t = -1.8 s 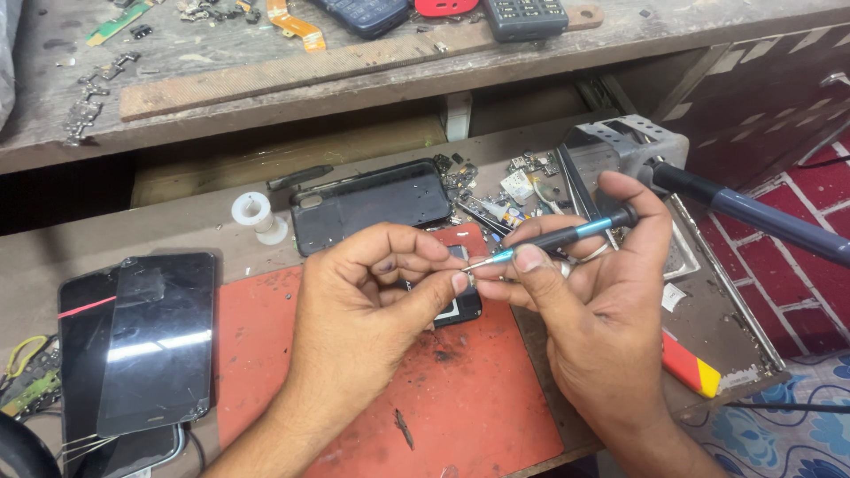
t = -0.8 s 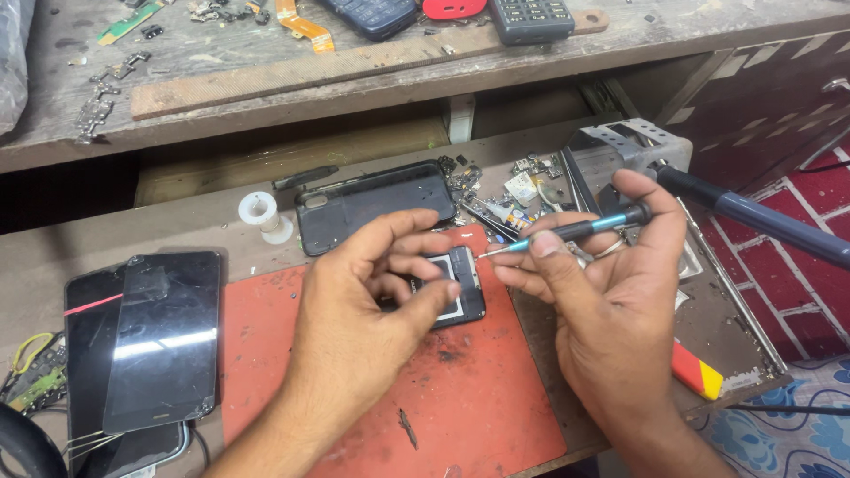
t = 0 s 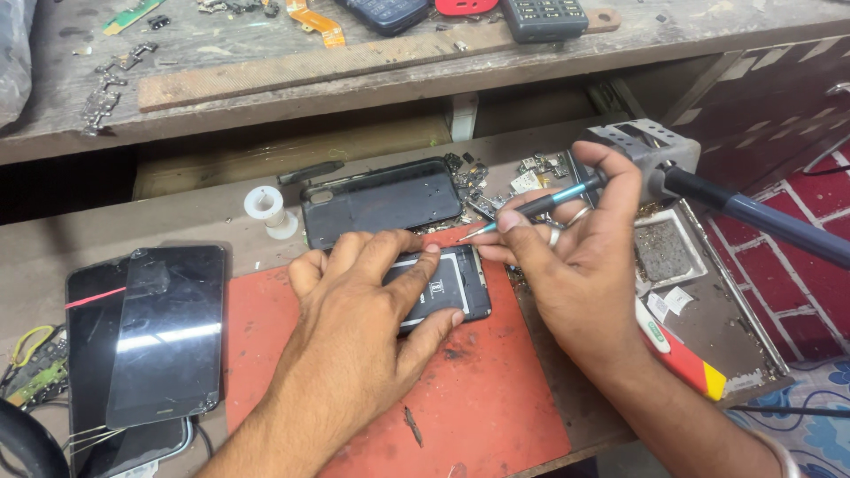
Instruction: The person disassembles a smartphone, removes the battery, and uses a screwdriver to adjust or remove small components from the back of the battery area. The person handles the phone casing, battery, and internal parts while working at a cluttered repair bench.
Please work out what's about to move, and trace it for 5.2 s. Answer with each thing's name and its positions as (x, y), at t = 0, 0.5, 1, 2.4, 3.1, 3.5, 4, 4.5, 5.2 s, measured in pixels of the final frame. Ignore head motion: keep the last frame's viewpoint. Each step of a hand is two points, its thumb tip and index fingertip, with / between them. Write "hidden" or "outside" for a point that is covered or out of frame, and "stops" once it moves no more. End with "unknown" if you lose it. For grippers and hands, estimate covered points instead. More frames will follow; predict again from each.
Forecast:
blue and black precision screwdriver: (537, 207) (518, 211) (509, 214) (454, 207) (455, 215) (448, 218) (458, 206) (456, 208) (458, 221)
right hand: (513, 219)/(573, 148) (492, 224)/(548, 149) (480, 233)/(533, 150) (457, 202)/(435, 124) (465, 209)/(428, 140) (453, 212)/(414, 151) (442, 214)/(424, 146) (459, 215)/(431, 149) (461, 221)/(431, 151)

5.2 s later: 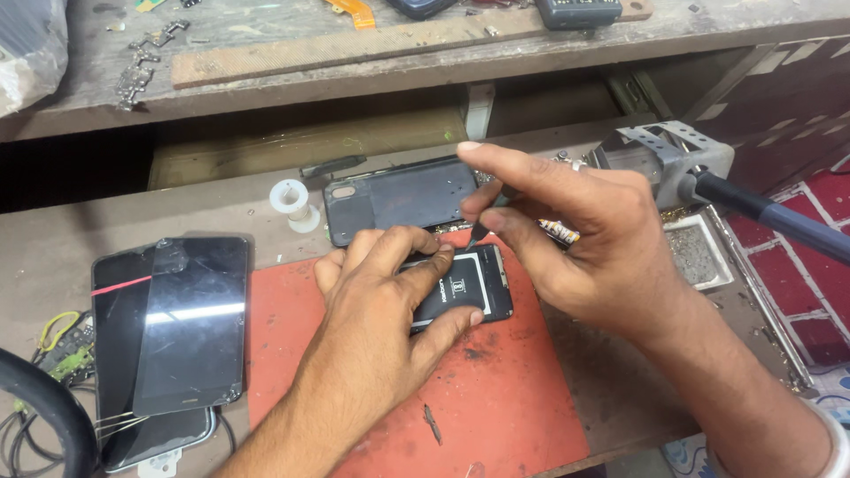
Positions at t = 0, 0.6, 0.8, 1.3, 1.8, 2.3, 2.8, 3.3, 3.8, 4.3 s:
blue and black precision screwdriver: (490, 215) (490, 212) (492, 220) (495, 216) (497, 214) (509, 201) (497, 215) (505, 206) (507, 204) (512, 208)
right hand: (492, 215)/(467, 143) (505, 217)/(483, 144) (499, 220)/(477, 147) (503, 217)/(494, 134) (493, 226)/(477, 147) (504, 218)/(495, 128) (491, 229)/(470, 148) (499, 220)/(491, 139) stops

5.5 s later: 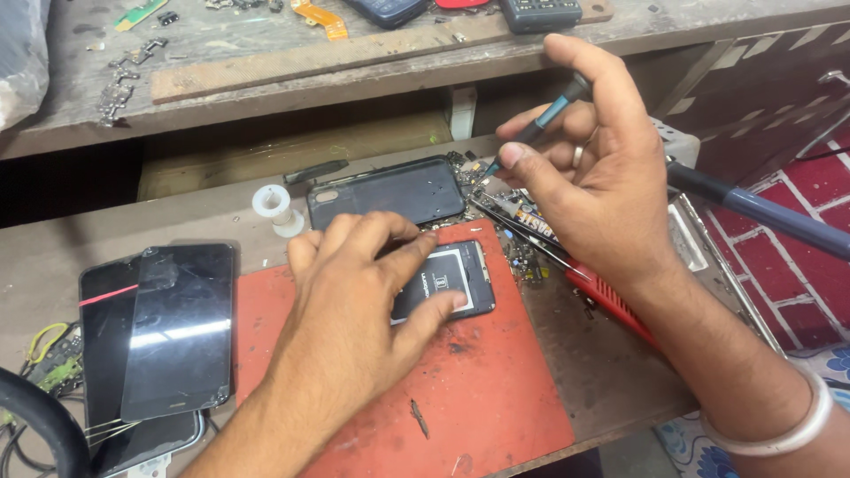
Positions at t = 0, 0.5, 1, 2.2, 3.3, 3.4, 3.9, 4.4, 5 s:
blue and black precision screwdriver: (534, 129) (539, 129) (545, 134) (529, 195) (480, 216) (462, 229) (429, 269) (445, 253) (569, 174)
left hand: (451, 304)/(431, 242) (432, 186)/(431, 185) (429, 190)/(428, 184) (437, 256)/(395, 218) (364, 315)/(374, 263) (366, 325)/(376, 278) (363, 328)/(376, 288) (365, 327)/(375, 287) (321, 259)/(331, 252)
right hand: (512, 153)/(553, 45) (519, 152)/(558, 48) (522, 155)/(572, 50) (511, 206)/(562, 127) (471, 235)/(508, 137) (453, 252)/(484, 151) (423, 302)/(435, 206) (439, 276)/(465, 179) (561, 182)/(610, 110)

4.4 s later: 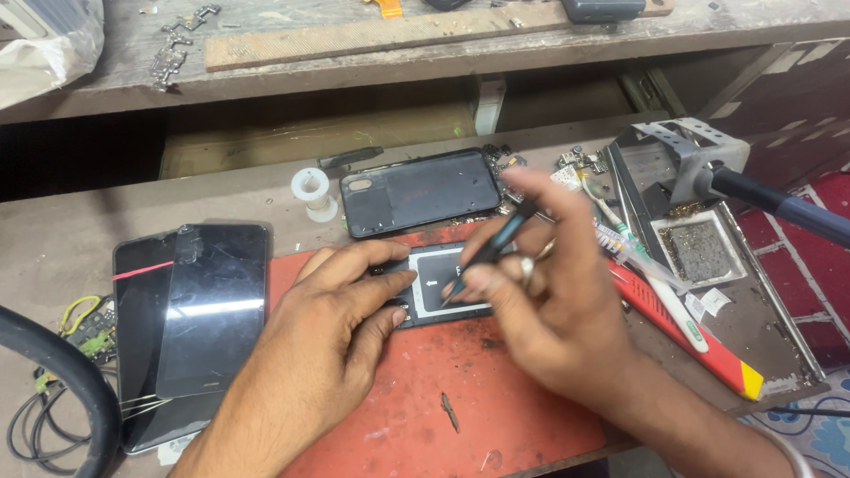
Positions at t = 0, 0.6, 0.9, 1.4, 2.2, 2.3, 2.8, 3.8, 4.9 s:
blue and black precision screwdriver: (491, 247) (625, 174) (630, 176) (590, 183) (590, 186) (596, 182) (615, 162) (620, 169) (630, 161)
left hand: (401, 317)/(413, 277) (366, 245)/(376, 238) (364, 208)/(371, 194) (463, 249)/(450, 234) (503, 246)/(493, 246) (502, 242)/(491, 247) (496, 222)/(488, 223) (365, 204)/(371, 190) (470, 171)/(475, 163)
right hand: (482, 270)/(520, 172) (617, 182)/(674, 109) (623, 184)/(683, 107) (571, 211)/(640, 118) (565, 215)/(637, 115) (568, 214)/(640, 110) (595, 189)/(666, 90) (591, 193)/(666, 101) (603, 183)/(681, 94)

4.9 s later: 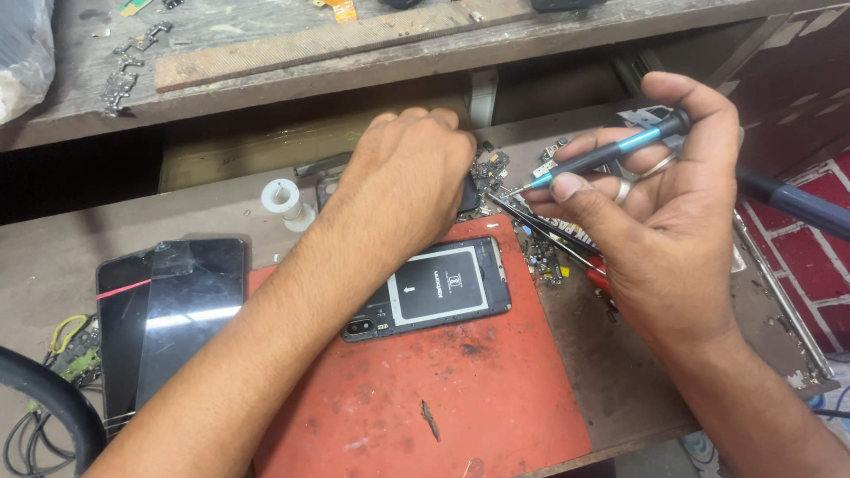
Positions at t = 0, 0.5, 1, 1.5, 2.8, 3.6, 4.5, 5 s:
blue and black precision screwdriver: (600, 155) (600, 157) (598, 158) (592, 156) (548, 179) (542, 187) (596, 152) (621, 150)
left hand: (443, 173)/(448, 164) (436, 174)/(446, 165) (415, 172)/(442, 153) (414, 155)/(421, 139) (442, 228)/(372, 173) (446, 230)/(374, 167) (411, 205)/(400, 158) (443, 168)/(443, 160)
right hand: (572, 180)/(651, 79) (573, 181)/(652, 81) (572, 181)/(650, 79) (567, 181)/(643, 80) (516, 204)/(611, 90) (519, 200)/(583, 122) (578, 159)/(641, 84) (590, 167)/(685, 68)

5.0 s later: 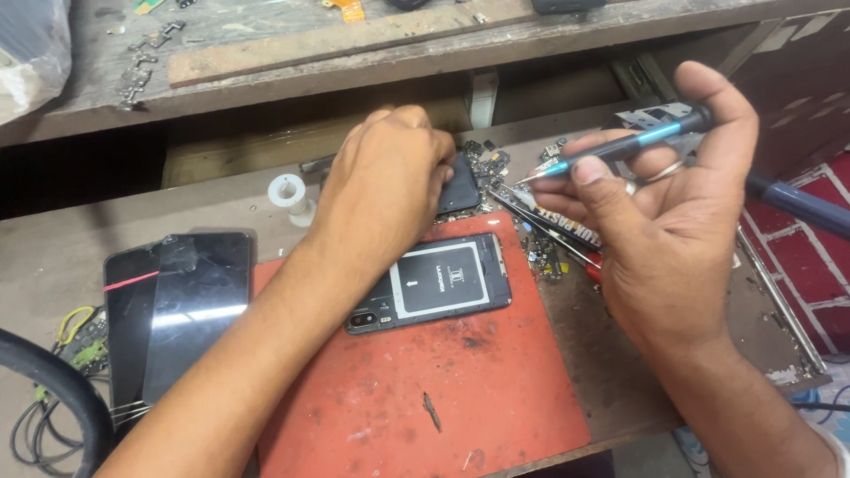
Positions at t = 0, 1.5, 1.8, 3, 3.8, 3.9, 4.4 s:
blue and black precision screwdriver: (619, 147) (494, 235) (484, 251) (480, 260) (487, 255) stops
left hand: (445, 165)/(445, 158) (393, 317)/(393, 300) (402, 329)/(385, 307) (402, 338)/(389, 301) (412, 333)/(401, 319) (410, 331)/(399, 315) (401, 342)/(409, 320)
right hand: (589, 164)/(681, 68) (477, 267)/(515, 161) (473, 281)/(502, 172) (465, 296)/(491, 189) (477, 283)/(505, 184) stops

